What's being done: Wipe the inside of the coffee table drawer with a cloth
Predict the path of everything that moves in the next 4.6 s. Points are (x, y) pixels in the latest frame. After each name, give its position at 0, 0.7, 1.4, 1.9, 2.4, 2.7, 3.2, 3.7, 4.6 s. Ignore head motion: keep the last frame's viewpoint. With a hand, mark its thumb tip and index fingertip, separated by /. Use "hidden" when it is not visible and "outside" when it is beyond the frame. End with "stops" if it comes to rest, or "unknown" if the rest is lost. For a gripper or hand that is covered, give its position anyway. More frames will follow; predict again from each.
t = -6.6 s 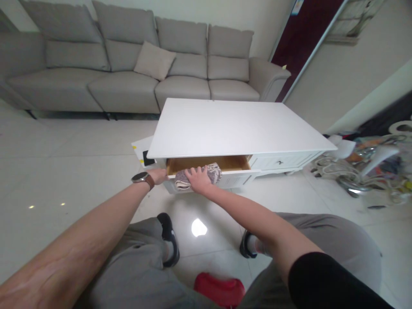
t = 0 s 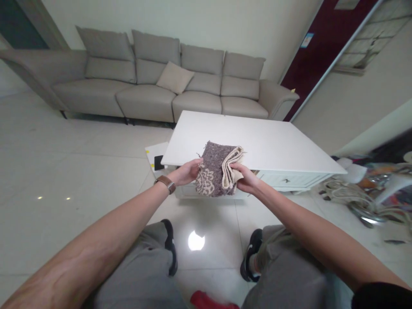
purple-brown patterned cloth: (218, 169) (201, 144) (201, 150) stops
white-fronted wooden drawer: (212, 192) (219, 176) (218, 180) (217, 180) (217, 178) stops
left hand: (206, 160)/(208, 165) (202, 139)/(199, 139) (203, 182)/(198, 184) (200, 183)/(193, 187) unknown
right hand: (228, 166)/(226, 169) (235, 173)/(231, 169) (238, 188)/(238, 189) (237, 187)/(239, 188) (234, 183)/(235, 182) (233, 181)/(235, 182) (237, 184)/(239, 181) (236, 181)/(238, 177) (234, 182)/(238, 172)

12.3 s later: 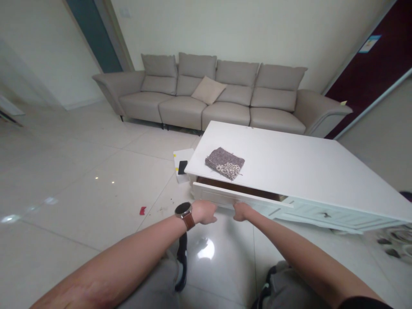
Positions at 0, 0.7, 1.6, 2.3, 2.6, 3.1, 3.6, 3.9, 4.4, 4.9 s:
purple-brown patterned cloth: (225, 163) (225, 163) (225, 163) (225, 163) (226, 162) (221, 164) (212, 180) (216, 205) (239, 216) (257, 211)
white-fronted wooden drawer: (237, 196) (237, 204) (235, 211) (236, 219) (239, 221) stops
left hand: (217, 220)/(214, 214) (216, 218)/(215, 209) (211, 217)/(213, 218) (212, 235)/(214, 228) (218, 177)/(226, 169) (222, 174)/(226, 166) (210, 190)/(211, 187) (218, 198)/(218, 198) (240, 232)/(245, 212) (268, 229)/(270, 213)
right hand: (236, 218)/(235, 209) (246, 220)/(239, 214) (270, 235)/(264, 235) (271, 269)/(258, 252) (269, 282)/(257, 268) (261, 289)/(253, 273) (260, 299)/(252, 283) (255, 302)/(248, 285) outside/(253, 297) (269, 278)/(264, 270)

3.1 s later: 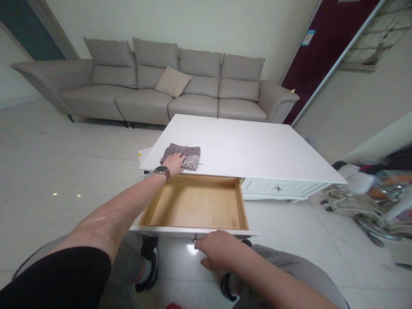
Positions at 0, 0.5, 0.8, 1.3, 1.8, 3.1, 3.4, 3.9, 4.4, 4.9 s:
purple-brown patterned cloth: (182, 157) (171, 174) (179, 198) (204, 204) (222, 197) (213, 197) (224, 202) (176, 201) (174, 209) (202, 207)
left hand: (181, 166)/(186, 158) (166, 184)/(169, 181) (178, 191)/(179, 190) (203, 219)/(209, 200) (231, 210)/(234, 196) (222, 206)/(219, 191) (231, 215)/(230, 198) (179, 212)/(183, 195) (172, 227)/(179, 207) (203, 224)/(207, 202)
right hand: (202, 265)/(199, 252) (200, 273)/(197, 261) (196, 277)/(194, 264) (197, 284)/(197, 273) (216, 252)/(213, 247) (217, 237)/(213, 230) stops

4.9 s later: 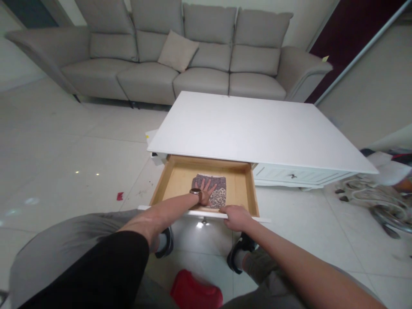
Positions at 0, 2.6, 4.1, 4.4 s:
purple-brown patterned cloth: (210, 191) (157, 181) (168, 167) hidden
left hand: (211, 207)/(216, 186) (164, 182)/(165, 176) (177, 174)/(177, 170) unknown

